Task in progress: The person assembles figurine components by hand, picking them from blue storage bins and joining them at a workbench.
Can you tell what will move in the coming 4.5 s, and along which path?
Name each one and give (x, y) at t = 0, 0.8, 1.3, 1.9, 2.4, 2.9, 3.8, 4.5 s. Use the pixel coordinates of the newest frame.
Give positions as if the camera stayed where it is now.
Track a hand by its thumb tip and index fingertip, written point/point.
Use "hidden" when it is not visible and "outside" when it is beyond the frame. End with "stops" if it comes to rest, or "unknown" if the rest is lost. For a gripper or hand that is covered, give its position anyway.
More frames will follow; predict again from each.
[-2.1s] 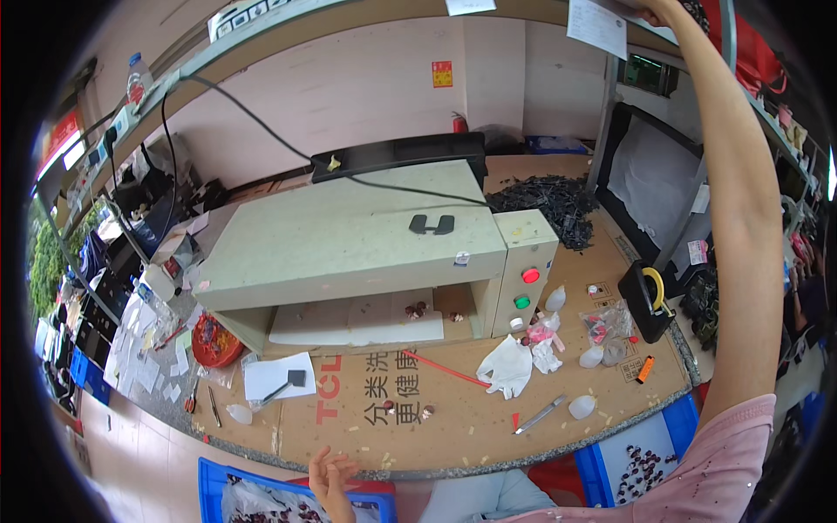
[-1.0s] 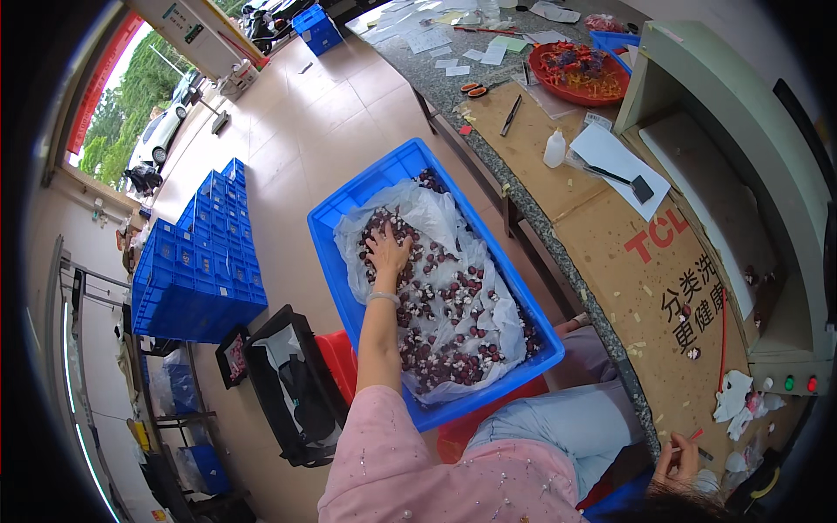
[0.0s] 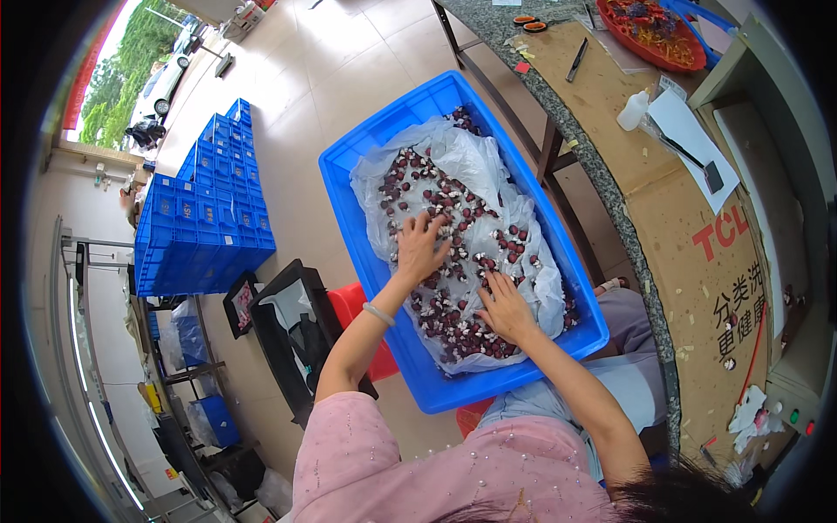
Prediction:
small handful of maroon and white figurines: hidden hidden (456, 249) (464, 254) (700, 416) (716, 377) (722, 373) (722, 373)
left hand: (451, 245)/(444, 219) (464, 250)/(451, 230) (467, 253)/(456, 243) (452, 226)/(466, 244) (721, 394)/(712, 411) (712, 391)/(728, 380) (454, 319)/(417, 306) (448, 357)/(449, 354)
right hand: (480, 311)/(482, 284) (504, 330)/(501, 309) (532, 352)/(524, 339) (617, 406)/(622, 393) (708, 414)/(720, 403) (721, 404)/(730, 400) (567, 344)/(576, 323) (540, 309)/(553, 310)

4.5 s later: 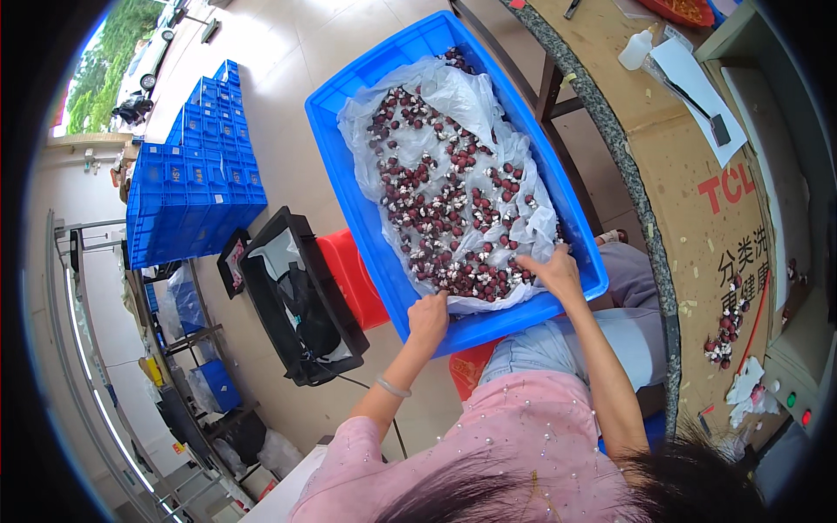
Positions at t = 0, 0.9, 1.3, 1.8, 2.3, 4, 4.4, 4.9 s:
translucent white plastic liner: (451, 190) (454, 207) (453, 185) stops
large handful of maroon and white figurines: hidden hidden (443, 210) (453, 209) (434, 199) (480, 231) (747, 326) (752, 333)
left hand: (440, 303)/(441, 299) (425, 315)/(423, 311) (441, 244)/(425, 236) (429, 205)/(404, 189) (446, 209)/(434, 193) (442, 216)/(468, 214) (743, 293)/(747, 297) (745, 290)/(749, 289)
right hand: (536, 253)/(550, 255) (557, 263)/(558, 264) (481, 255)/(466, 231) (483, 215)/(487, 197) (451, 204)/(446, 182) (480, 224)/(481, 196) (748, 320)/(757, 309) (766, 347)/(763, 328)

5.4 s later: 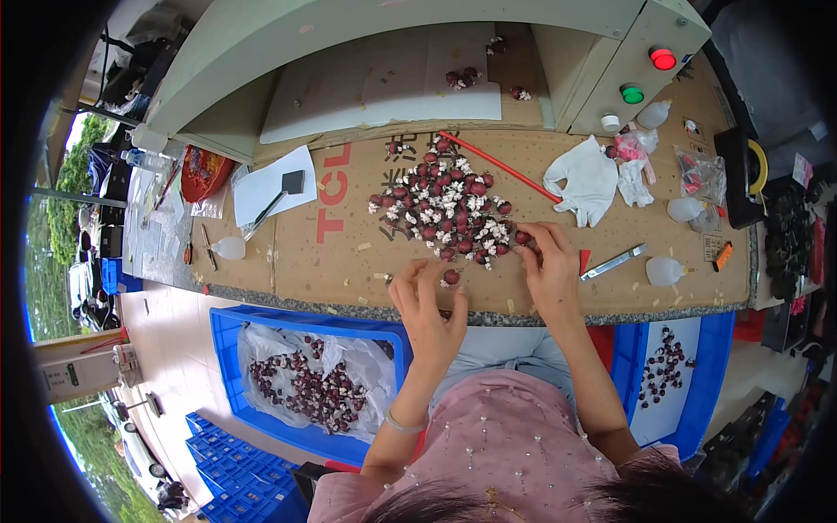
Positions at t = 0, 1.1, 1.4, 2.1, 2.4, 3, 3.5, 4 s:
maroon and white figurine: (522, 238) (539, 312) (536, 311) (537, 313) (535, 313) (532, 316) (531, 315) (525, 319)
left hand: (449, 288)/(437, 262) (530, 320)/(530, 300) (524, 322)/(522, 312) (528, 324)/(521, 315) (526, 324)/(521, 316) (525, 324)/(521, 330) (527, 327)/(520, 319) (528, 333)/(523, 303)
right hand: (526, 249)/(527, 224) (554, 314)/(551, 300) (549, 312)/(543, 299) (550, 310)/(542, 299) (550, 311)/(539, 301) (541, 308)/(528, 300) (546, 307)/(532, 303) (541, 311)/(536, 317)

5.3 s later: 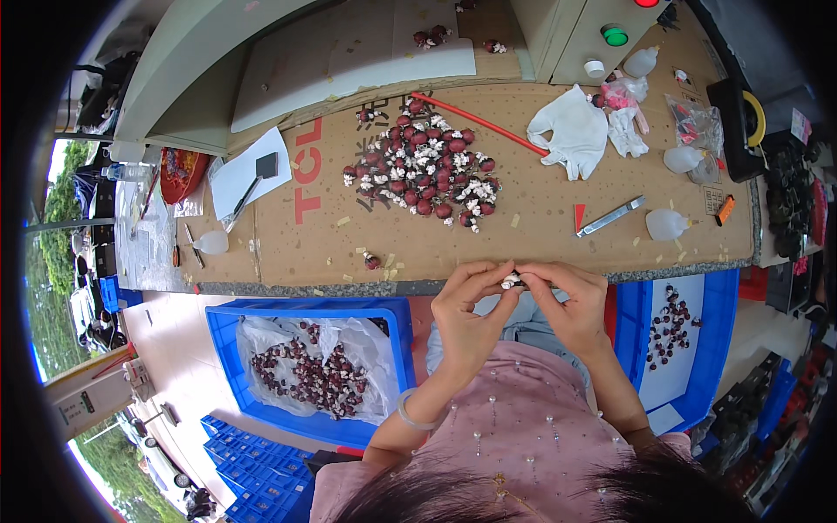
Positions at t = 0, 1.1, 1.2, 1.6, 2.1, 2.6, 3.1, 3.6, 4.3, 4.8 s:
maroon and white figurine: (513, 280) (506, 279) (520, 272) (546, 252) (544, 254) (543, 256) (542, 259) (527, 265) hidden hidden
maroon and white figurine: (468, 221) (468, 221) (468, 221) (470, 222) (482, 244) (494, 249) (497, 251) (496, 263) (520, 255) (532, 272)
maroon and white figurine: (373, 261) (373, 261) (373, 261) (373, 261) (373, 261) (373, 261) (373, 261) (373, 261) (373, 261) (412, 241)
left hand: (513, 290)/(509, 260) (497, 292)/(492, 258) (500, 290)/(497, 255) (477, 232)/(471, 208) (480, 249)/(476, 225) (487, 255)/(490, 235) (498, 265)/(478, 227) (495, 272)/(475, 237) (375, 268)/(362, 244) (423, 256)/(415, 233)
right hand: (533, 277)/(527, 264) (508, 297)/(514, 256) (514, 289)/(515, 251) (529, 259)/(521, 239) (509, 249)/(500, 233) (517, 252)/(506, 237) (515, 263)/(510, 241) (497, 277)/(497, 245) (523, 258)/(513, 249) (498, 267)/(492, 259)

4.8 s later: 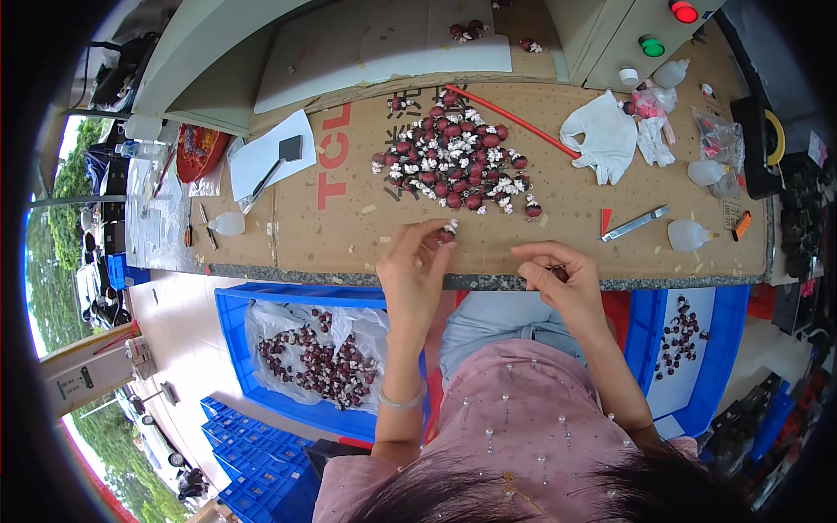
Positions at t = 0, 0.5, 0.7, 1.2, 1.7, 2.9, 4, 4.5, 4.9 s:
maroon and white figurine: (447, 233) (523, 260) (525, 260) (521, 264) (525, 264) (561, 262) hidden hidden hidden
maroon and white figurine: (534, 208) (534, 208) (534, 208) (534, 208) (534, 208) (534, 208) (539, 254) stops
left hand: (448, 249)/(442, 225) (522, 274)/(528, 244) (526, 274)/(527, 243) (519, 276)/(515, 253) (518, 267)/(514, 238) (516, 251)/(515, 230) (531, 258)/(535, 237) stops
right hand: (525, 265)/(518, 257) (540, 262)/(529, 264) (542, 261)/(529, 260) (531, 279)/(538, 270) (533, 282)/(541, 271) (572, 248)/(554, 253) (558, 268)/(558, 252) (554, 273)/(556, 258) (555, 267)/(561, 254)

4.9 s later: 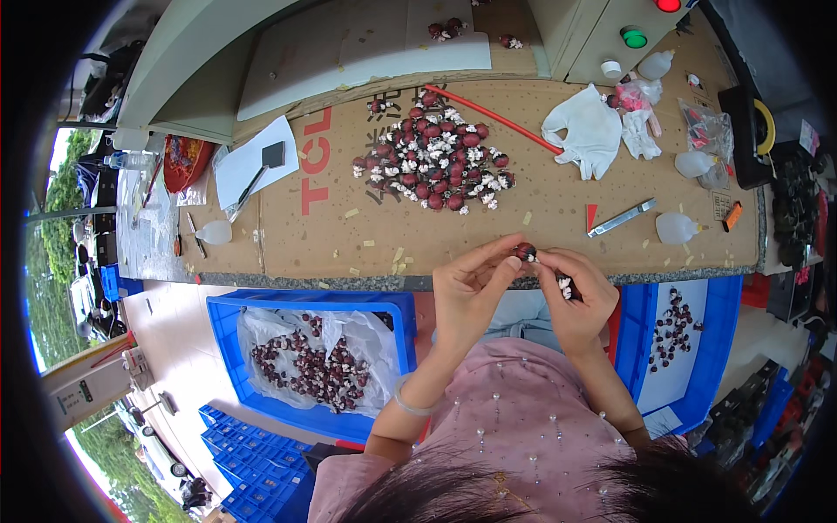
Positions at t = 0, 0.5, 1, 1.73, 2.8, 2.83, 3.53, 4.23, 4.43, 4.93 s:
maroon and white figurine: (526, 252) (521, 255) (539, 251) (565, 256) hidden hidden hidden hidden hidden hidden
maroon and white figurine: (489, 199) (489, 199) (489, 199) (500, 229) (514, 252) (514, 252) (521, 256) (516, 273) (528, 295) hidden
left hand: (516, 264)/(518, 236) (513, 268)/(511, 237) (515, 261)/(504, 236) (506, 242)/(497, 220) (506, 261)/(490, 222) (506, 261)/(489, 222) (505, 262)/(506, 242) (508, 259)/(516, 258) (520, 271)/(526, 265) (503, 195)/(505, 171)
right hand: (540, 266)/(545, 252) (538, 270)/(542, 260) (550, 258)/(541, 248) (533, 248)/(529, 236) (533, 267)/(534, 251) (533, 267)/(534, 251) (539, 265)/(536, 263) (537, 275)/(522, 290) (537, 272)/(516, 289) (589, 260)/(563, 262)

